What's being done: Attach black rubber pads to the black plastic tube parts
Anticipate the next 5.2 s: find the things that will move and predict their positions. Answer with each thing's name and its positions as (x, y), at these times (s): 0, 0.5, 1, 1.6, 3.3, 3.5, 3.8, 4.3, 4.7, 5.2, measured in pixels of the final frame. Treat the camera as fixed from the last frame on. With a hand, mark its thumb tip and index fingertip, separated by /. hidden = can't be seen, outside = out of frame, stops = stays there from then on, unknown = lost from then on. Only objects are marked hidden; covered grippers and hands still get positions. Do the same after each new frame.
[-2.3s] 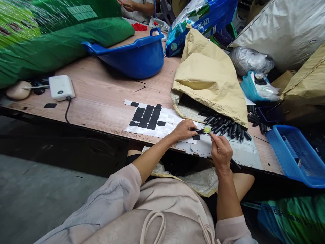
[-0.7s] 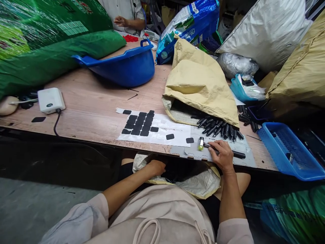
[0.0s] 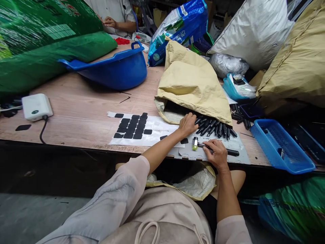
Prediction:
small mallet with yellow tip and black handle: (214, 148) (215, 148) (206, 144) (205, 143) (215, 148) stops
black plastic tube: hidden hidden hidden hidden hidden hidden hidden hidden (184, 117) (187, 133)
left hand: (196, 124)/(196, 122) (183, 136)/(183, 133) (184, 137)/(184, 134) (183, 137)/(184, 134) (163, 163)/(168, 157) (165, 173)/(164, 171) (186, 156)/(188, 155) (190, 115)/(189, 113) (182, 121)/(180, 119) (185, 135)/(185, 132)
right hand: (205, 146)/(203, 143) (206, 146)/(203, 143) (199, 139)/(195, 133) (200, 139)/(195, 133) (206, 145)/(204, 141) stops

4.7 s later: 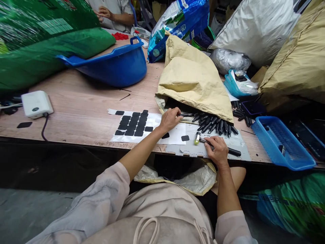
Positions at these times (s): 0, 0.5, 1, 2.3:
small mallet with yellow tip and black handle: (216, 145) (217, 145) (208, 141) (220, 144)
black plastic tube: (185, 115) (188, 130) stops
left hand: (183, 118)/(181, 116) (186, 132)/(186, 130) stops
right hand: (206, 142)/(204, 139) (207, 142)/(204, 138) (202, 136)/(198, 131) (209, 141)/(206, 139)

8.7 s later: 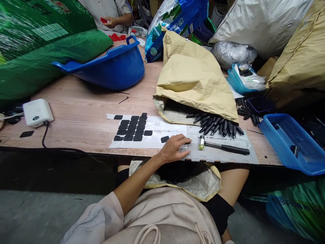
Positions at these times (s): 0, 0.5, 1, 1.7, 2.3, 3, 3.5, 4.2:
small mallet with yellow tip and black handle: (224, 147) (224, 147) (224, 147) (224, 150) (203, 152) (214, 153) (221, 147) (221, 147)
black plastic tube: hidden hidden hidden (183, 135) (184, 136) (184, 136) (185, 143) hidden
left hand: (188, 151)/(191, 143) (212, 122)/(212, 109) (192, 117)/(191, 114) (183, 138)/(183, 135) (185, 139)/(186, 136) (184, 139)/(185, 136) (186, 147)/(188, 144) (166, 170)/(168, 166)

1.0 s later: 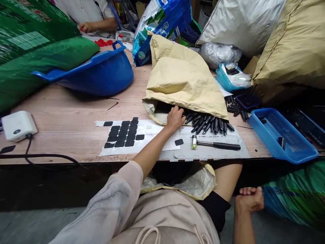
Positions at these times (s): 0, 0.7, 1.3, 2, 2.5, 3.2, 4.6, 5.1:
small mallet with yellow tip and black handle: (215, 144) (216, 147) (195, 152) (206, 151) (213, 144) (213, 144) (213, 144) (215, 146)
black plastic tube: hidden (176, 136) (177, 137) (177, 137) (178, 143) hidden hidden hidden
left hand: (184, 118)/(183, 114) (176, 139)/(176, 136) (178, 140)/(179, 137) (177, 140)/(178, 137) (178, 148)/(181, 145) (162, 172)/(164, 169) (180, 137)/(181, 133) (179, 138)/(179, 135)

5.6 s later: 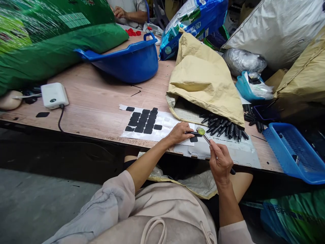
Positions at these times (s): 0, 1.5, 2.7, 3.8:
small mallet with yellow tip and black handle: (215, 149) (225, 150) (224, 150) (212, 146)
black plastic tube: (194, 134) (192, 169) hidden hidden
black plastic tube: hidden hidden (203, 121) (192, 130)
left hand: (193, 135)/(194, 133) (191, 170)/(193, 167) (200, 123)/(200, 122) (193, 134)/(194, 132)
right hand: (212, 148)/(209, 139) (220, 147)/(217, 143) (219, 147)/(217, 144) (210, 144)/(205, 135)

